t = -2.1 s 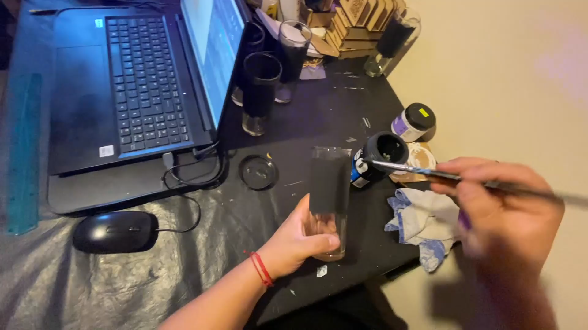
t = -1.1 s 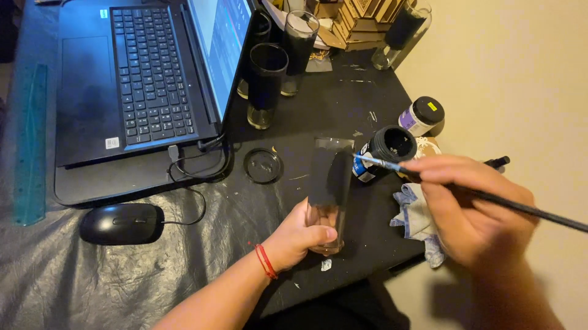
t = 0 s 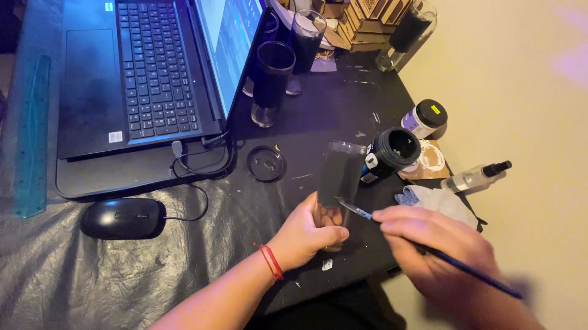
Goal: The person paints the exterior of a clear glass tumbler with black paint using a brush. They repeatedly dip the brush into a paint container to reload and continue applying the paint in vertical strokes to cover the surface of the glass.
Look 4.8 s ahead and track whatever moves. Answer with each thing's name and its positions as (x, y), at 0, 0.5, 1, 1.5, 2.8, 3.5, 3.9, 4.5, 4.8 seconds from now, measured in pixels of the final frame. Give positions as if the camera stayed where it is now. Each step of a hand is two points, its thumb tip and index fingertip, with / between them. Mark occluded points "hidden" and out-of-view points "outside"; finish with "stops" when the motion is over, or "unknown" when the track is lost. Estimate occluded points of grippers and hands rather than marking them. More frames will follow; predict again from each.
glass tumbler with black painted band: (338, 194) (336, 194) (337, 195) (324, 194) (343, 208) (349, 212) (350, 210) (339, 199) (342, 200)
black-handled paintbrush: (427, 248) (429, 245) (434, 247) (490, 196) (495, 232) (465, 255) (472, 247) (439, 232) (423, 218)
left hand: (346, 232)/(341, 208) (345, 233)/(335, 215) (344, 233)/(336, 215) (295, 218)/(338, 226) (320, 240)/(329, 257) (337, 252)/(339, 255) (346, 249)/(337, 230) (348, 237)/(332, 227) (349, 240)/(331, 223)
right hand: (386, 230)/(380, 233) (388, 228)/(380, 233) (395, 234)/(390, 238) (479, 189)/(478, 189) (463, 215)/(462, 216) (415, 233)/(409, 237) (424, 226)/(418, 226) (411, 219)/(415, 221) (406, 213)/(409, 215)

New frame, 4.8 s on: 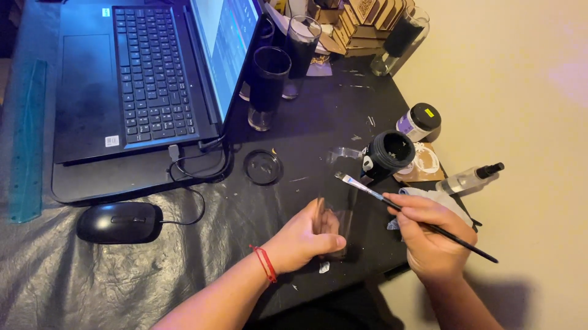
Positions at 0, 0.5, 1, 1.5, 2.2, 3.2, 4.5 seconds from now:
glass tumbler with black painted band: (337, 202) (337, 202) (341, 205) (344, 207) (345, 208) (337, 199) (327, 191)
black-handled paintbrush: (416, 218) (450, 232) (450, 245) (486, 213) (438, 250) (418, 133) (419, 228)
left hand: (344, 241)/(327, 225) (342, 242)/(327, 225) (343, 248)/(328, 225) (343, 251)/(325, 226) (352, 249)/(333, 225) (350, 241)/(334, 211) (346, 230)/(327, 208)
right hand: (399, 214)/(403, 215) (422, 222)/(416, 223) (412, 241)/(404, 238) (438, 193)/(429, 197) (407, 247)/(396, 240) (403, 144)/(401, 147) (385, 219)/(383, 218)

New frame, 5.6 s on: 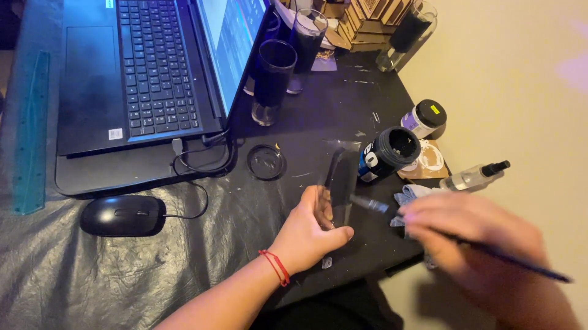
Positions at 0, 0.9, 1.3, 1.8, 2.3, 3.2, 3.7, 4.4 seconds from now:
glass tumbler with black painted band: (337, 191) (342, 199) (347, 200) (345, 198) (347, 200) (351, 209) stops
black-handled paintbrush: (459, 239) (476, 248) (488, 225) (479, 223) (456, 223) (501, 242) (511, 221) (479, 222)
left hand: (351, 232)/(332, 204) (348, 241)/(345, 213) (348, 243)/(338, 221) (351, 238)/(334, 220) (356, 241)/(339, 209) (343, 252)/(357, 221) (348, 253)/(360, 218) (353, 248)/(348, 223)
right hand: (411, 234)/(409, 224) (428, 245)/(425, 235) (440, 215)/(440, 213) (424, 212)/(424, 208) (410, 216)/(411, 211) (441, 232)/(438, 230) (459, 198)/(461, 200) (434, 206)/(432, 201)

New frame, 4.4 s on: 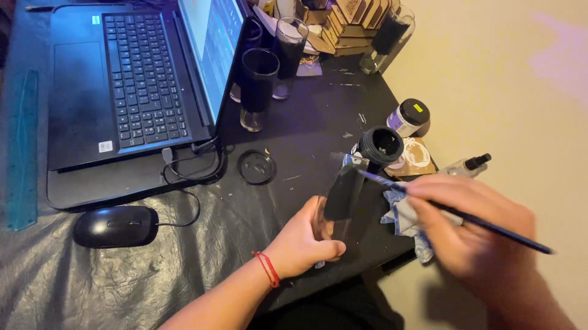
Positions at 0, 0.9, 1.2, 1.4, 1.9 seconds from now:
black-handled paintbrush: (454, 212) (440, 230) (424, 231) (439, 221) (442, 235)
left hand: (342, 245)/(337, 221) (344, 246)/(335, 221) (344, 246)/(331, 224) (346, 248)/(333, 223) (343, 251)/(348, 215)
right hand: (413, 199)/(411, 194) (396, 217)/(393, 216) (390, 221)/(385, 218) (402, 209)/(397, 204) (401, 223)/(398, 223)

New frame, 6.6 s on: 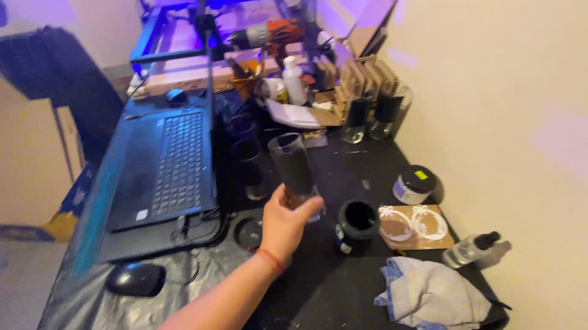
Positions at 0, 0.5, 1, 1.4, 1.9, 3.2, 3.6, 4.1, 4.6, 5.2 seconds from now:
glass tumbler with black painted band: (297, 176) (217, 302) (220, 305) (235, 307) (235, 308) (233, 328) (210, 326) (205, 324) (200, 327) (197, 325)
black-handled paintbrush: hidden outside (395, 214) (374, 205) (359, 202) (367, 271) outside outside outside outside
left hand: (325, 202)/(308, 190) outside/(242, 324) outside/(239, 307) outside/(248, 314) outside/(246, 316) outside outside outside outside outside

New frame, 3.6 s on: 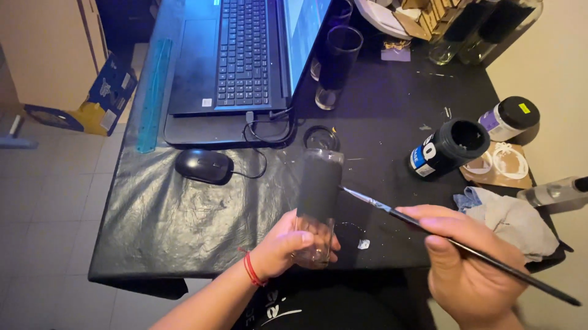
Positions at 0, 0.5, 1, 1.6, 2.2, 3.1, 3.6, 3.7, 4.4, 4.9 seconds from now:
black-handled paintbrush: (458, 244) (395, 245) (448, 247) (391, 275) (426, 243) (436, 280) (436, 277) (445, 285) (441, 279) (447, 238)
left hand: (315, 239)/(335, 245) (309, 235)/(330, 244) (301, 237)/(325, 244) (296, 233)/(320, 257) (298, 239)/(314, 263) (302, 240)/(314, 265) (302, 245)/(312, 266) (301, 242)/(322, 265) (309, 246)/(321, 252) (316, 250)/(326, 244)
right hand: (430, 234)/(420, 222) (376, 237)/(371, 223) (414, 230)/(409, 222) (372, 264)/(369, 249) (394, 231)/(388, 221) (400, 269)/(392, 257) (401, 266)/(392, 254) (406, 276)/(400, 267) (400, 271)/(392, 260) (410, 226)/(406, 219)

